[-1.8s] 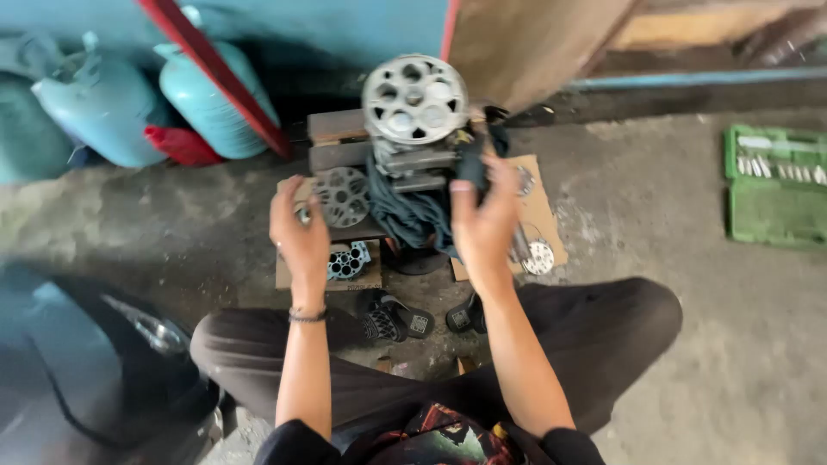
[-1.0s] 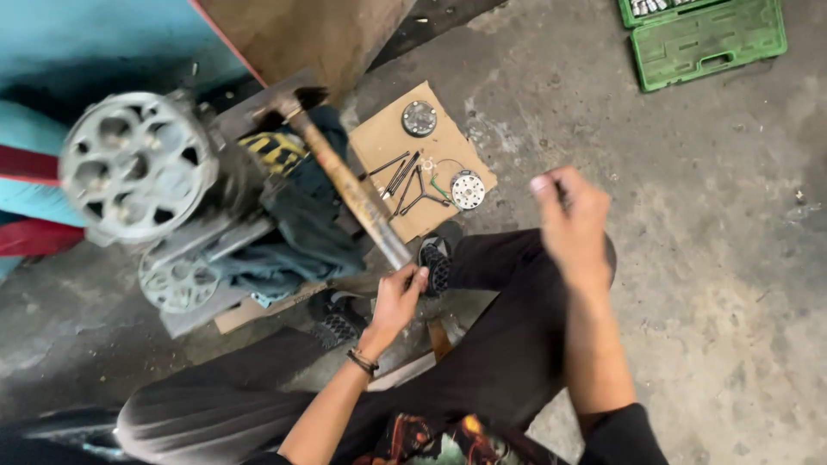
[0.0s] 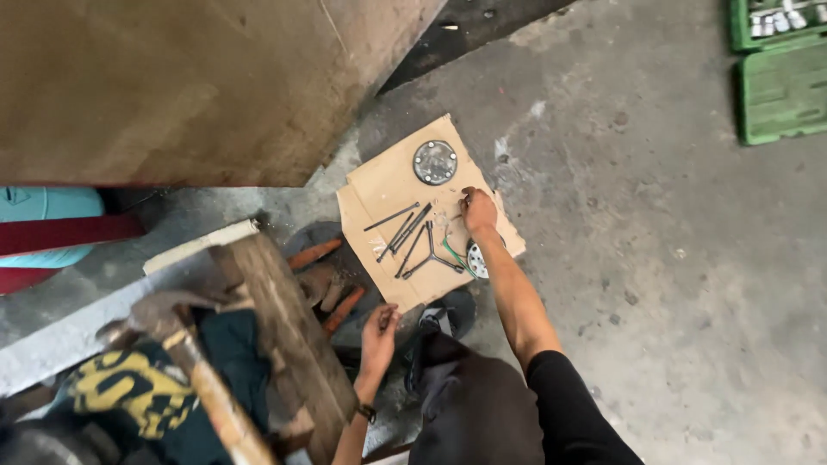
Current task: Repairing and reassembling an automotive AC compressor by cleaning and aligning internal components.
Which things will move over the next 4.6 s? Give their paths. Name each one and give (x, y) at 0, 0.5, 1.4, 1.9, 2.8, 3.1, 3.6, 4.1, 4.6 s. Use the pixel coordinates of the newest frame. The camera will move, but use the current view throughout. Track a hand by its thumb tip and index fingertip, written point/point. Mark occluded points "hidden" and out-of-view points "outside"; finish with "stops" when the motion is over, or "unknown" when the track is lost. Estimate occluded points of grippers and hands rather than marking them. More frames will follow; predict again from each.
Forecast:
left hand: (396, 315)/(399, 308) (398, 330)/(399, 323) (405, 325)/(407, 319) (394, 335)/(397, 329) (415, 458)/(419, 428) outside outside outside outside
right hand: (462, 202)/(463, 193) (458, 199)/(459, 196) (449, 206)/(443, 206) (468, 229)/(469, 227) outside outside outside outside outside

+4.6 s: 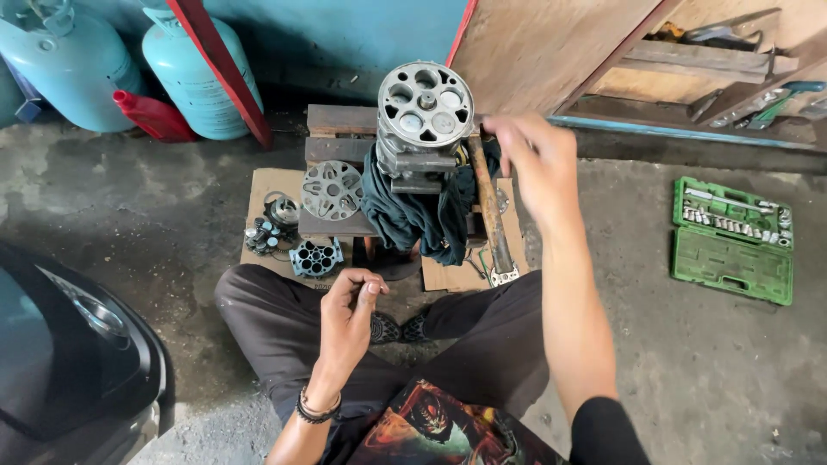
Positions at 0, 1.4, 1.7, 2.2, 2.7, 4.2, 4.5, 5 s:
small metal dowel pin: hidden (466, 104) (464, 100) (447, 95) (476, 92) hidden hidden hidden
small metal dowel pin: hidden (378, 294) (379, 293) (380, 295) (380, 295) (394, 79) (398, 80) hidden
left hand: (372, 281)/(380, 289) (371, 292)/(375, 291) (372, 291)/(377, 291) (374, 291)/(378, 291) (374, 292)/(378, 291) (394, 76)/(395, 76) (397, 81)/(392, 80) (402, 83)/(392, 79)
right hand: (498, 128)/(480, 126) (483, 106)/(473, 96) (479, 103)/(468, 88) (480, 101)/(458, 97) (480, 93)/(479, 90) (527, 152)/(522, 144) (528, 154)/(524, 146) (524, 159)/(522, 149)

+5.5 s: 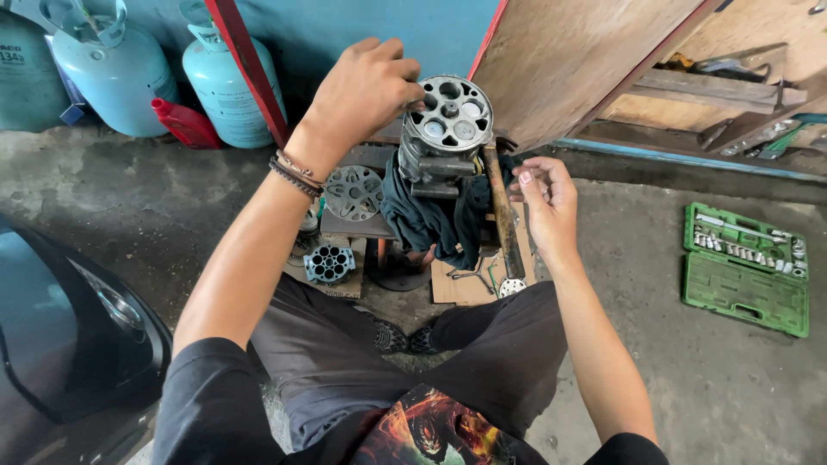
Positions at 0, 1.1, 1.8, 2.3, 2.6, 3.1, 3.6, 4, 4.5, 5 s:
claw hammer with wooden handle: (500, 204) (500, 204) (500, 204) (497, 197) (497, 197) (497, 199) (497, 201) (498, 203) (498, 202) (528, 171)
left hand: (422, 97)/(410, 96) (404, 105)/(422, 97) (407, 108)/(418, 94) (405, 108)/(415, 98) (408, 104)/(418, 98) (410, 102)/(414, 98) (400, 105)/(404, 98) (405, 99)/(406, 97) (395, 92)/(409, 94) (412, 101)/(416, 98)
right hand: (523, 176)/(524, 164) (534, 188)/(533, 178) (515, 206)/(521, 192) (492, 217)/(510, 207) (488, 220)/(510, 202) (486, 219)/(507, 201) (487, 220)/(506, 201) (488, 220)/(507, 202) (488, 221)/(509, 201) (519, 197)/(527, 184)

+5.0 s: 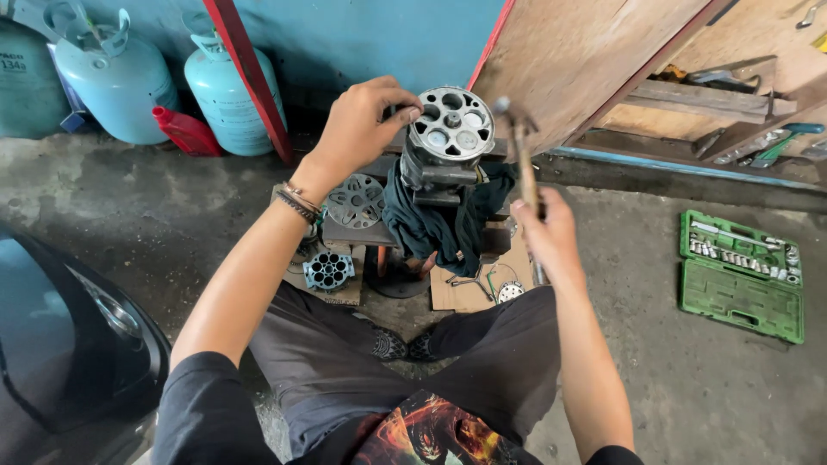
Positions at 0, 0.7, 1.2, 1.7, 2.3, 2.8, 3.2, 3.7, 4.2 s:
claw hammer with wooden handle: (527, 181) (546, 180) (525, 185) (526, 173) (508, 165) (500, 148) (499, 141) (497, 137) (513, 133)
right hand: (518, 206)/(526, 193) (544, 215)/(530, 191) (523, 222)/(514, 193) (521, 212)/(524, 178) (508, 210)/(516, 174) (515, 195)/(521, 149) (523, 181)/(523, 136) (523, 179)/(521, 131) (534, 179)/(539, 133)

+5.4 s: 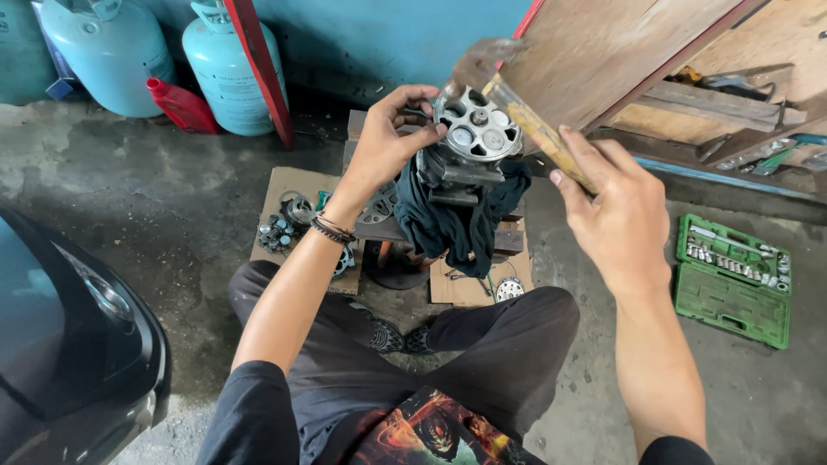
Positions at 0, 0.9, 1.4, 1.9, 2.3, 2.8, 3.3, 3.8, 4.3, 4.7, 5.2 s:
claw hammer with wooden handle: (543, 136) (537, 130) (531, 136) (531, 136) (528, 138) (532, 137) (527, 139) (532, 138) (595, 129) (590, 156) (595, 151)
left hand: (442, 133)/(440, 97) (445, 135)/(444, 100) (444, 134)/(443, 100) (443, 135)/(442, 99) (442, 134)/(441, 98) (441, 133)/(439, 96) (442, 133)/(441, 97) (442, 134)/(440, 99) (442, 135)/(440, 98) (496, 161)/(498, 105) (502, 158)/(495, 103)
right hand: (561, 178)/(567, 127) (562, 176)/(566, 123) (559, 182)/(559, 132) (556, 184)/(559, 133) (552, 185)/(556, 133) (558, 182)/(561, 134) (554, 186)/(555, 138) (554, 182)/(556, 136) (603, 190)/(626, 135) (612, 208)/(621, 157) (619, 206)/(629, 155)

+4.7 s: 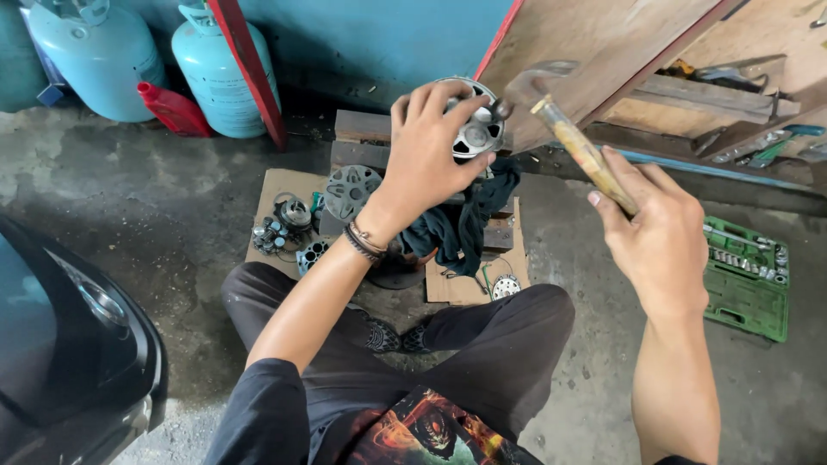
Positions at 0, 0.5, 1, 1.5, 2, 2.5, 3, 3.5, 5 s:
claw hammer with wooden handle: (578, 149) (582, 144) (581, 146) (544, 187) (503, 200) (505, 207) (518, 207) stops
round slotted metal valve plate: (351, 192) (351, 192) (351, 192) (351, 192) (351, 192) (371, 197) (426, 189) (545, 264) (529, 293)
left hand: (485, 156)/(485, 100) (491, 154)/(482, 99) (490, 152)/(479, 95) (400, 167)/(378, 129) (336, 190)/(321, 169) (324, 190)/(322, 186) (314, 198)/(297, 194) (436, 263)/(420, 228) (472, 298)/(456, 265)
right hand: (602, 201)/(609, 149) (609, 199)/(618, 147) (607, 196)/(614, 144) (535, 204)/(541, 193) (495, 217)/(508, 205) (503, 219)/(522, 207) (533, 232)/(550, 215) (487, 254)/(483, 243) (495, 245)/(493, 283)

